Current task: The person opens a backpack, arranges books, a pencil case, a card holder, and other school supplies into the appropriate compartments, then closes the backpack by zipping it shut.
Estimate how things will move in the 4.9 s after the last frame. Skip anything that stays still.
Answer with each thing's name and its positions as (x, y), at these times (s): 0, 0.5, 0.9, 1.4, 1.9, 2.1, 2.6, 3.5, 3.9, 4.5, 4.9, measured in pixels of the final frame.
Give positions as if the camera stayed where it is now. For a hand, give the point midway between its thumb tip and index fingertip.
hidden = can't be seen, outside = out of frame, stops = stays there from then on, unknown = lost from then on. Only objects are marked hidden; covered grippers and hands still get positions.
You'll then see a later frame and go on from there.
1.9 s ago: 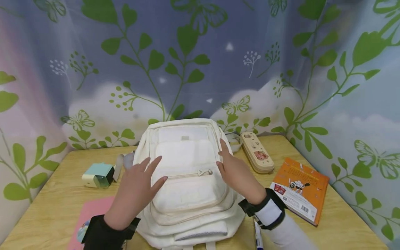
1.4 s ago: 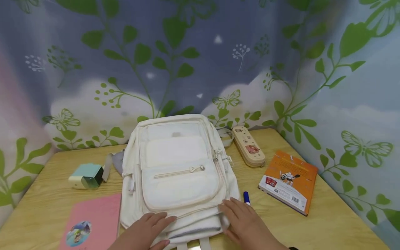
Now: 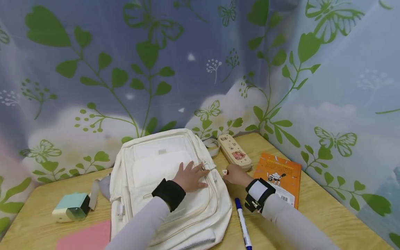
right hand: (226, 174) (232, 192) (237, 203) (233, 216) (215, 227) (211, 229) (217, 211) (208, 211) (207, 214) (211, 212) (211, 212)

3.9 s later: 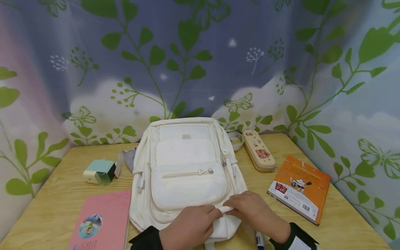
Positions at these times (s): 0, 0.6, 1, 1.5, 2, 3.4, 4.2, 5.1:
left hand: (216, 215) (160, 215) (201, 228) (200, 218) (178, 224) (131, 205) (130, 175) (184, 184)
right hand: (225, 206) (230, 205) (229, 205) (230, 204) (231, 201) (201, 206) (202, 198) (275, 166)

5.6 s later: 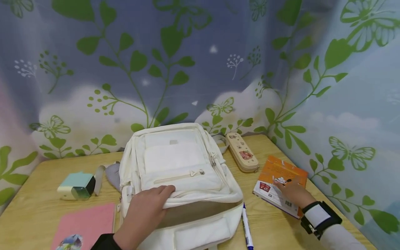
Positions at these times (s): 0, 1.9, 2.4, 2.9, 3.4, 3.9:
white backpack: (179, 185) (184, 187) (189, 184) (187, 185) (182, 184) (177, 184)
orange book: (281, 185) (263, 175) (189, 194) (176, 178) (171, 181) (160, 186)
left hand: (169, 193) (172, 154) (177, 145) (175, 161) (169, 158) (168, 163)
right hand: (282, 174) (272, 156) (205, 171) (182, 160) unknown

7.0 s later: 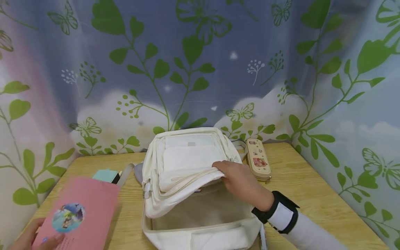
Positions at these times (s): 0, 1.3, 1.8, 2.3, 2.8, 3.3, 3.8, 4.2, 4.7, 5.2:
pink book: (79, 215) (212, 188) (224, 193) (219, 203) hidden hidden hidden hidden hidden hidden
left hand: (71, 216) (205, 175) (211, 179) (198, 215) (138, 192) (145, 192) (139, 215) (144, 239) (163, 245) (144, 247)
right hand: (217, 168) (208, 145) (210, 152) (217, 172) (210, 214) (174, 184) (169, 187) (169, 186) (169, 186) (154, 241)

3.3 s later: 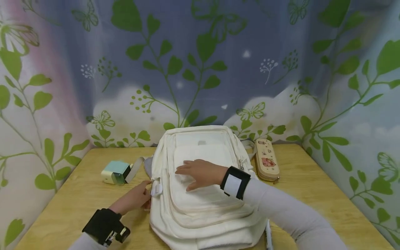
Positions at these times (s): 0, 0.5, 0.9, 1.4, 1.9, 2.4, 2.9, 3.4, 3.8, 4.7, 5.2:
left hand: (155, 186) (150, 207) (154, 229) (172, 236) (154, 237) (154, 213) (165, 215) (163, 213) (156, 210) (211, 222) (208, 227)
right hand: (183, 179) (178, 181) (178, 181) (178, 181) (163, 232) (166, 240) (173, 241) (210, 236) (250, 223) (263, 222) (264, 187)

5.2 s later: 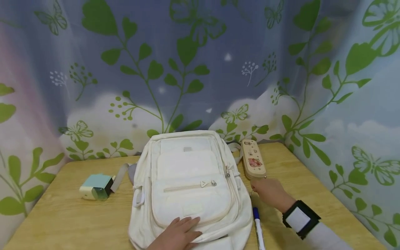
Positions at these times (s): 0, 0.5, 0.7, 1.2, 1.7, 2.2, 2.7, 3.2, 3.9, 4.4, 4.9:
left hand: (199, 235) (201, 234) (201, 231) (197, 189) (207, 177) (207, 176) (207, 177) (208, 176) (200, 229) (198, 244) (186, 236)
right hand: (252, 188) (239, 171) (239, 172) (227, 166) (230, 168) (241, 184) (242, 226) (202, 242) (201, 230) (208, 219) (208, 227)

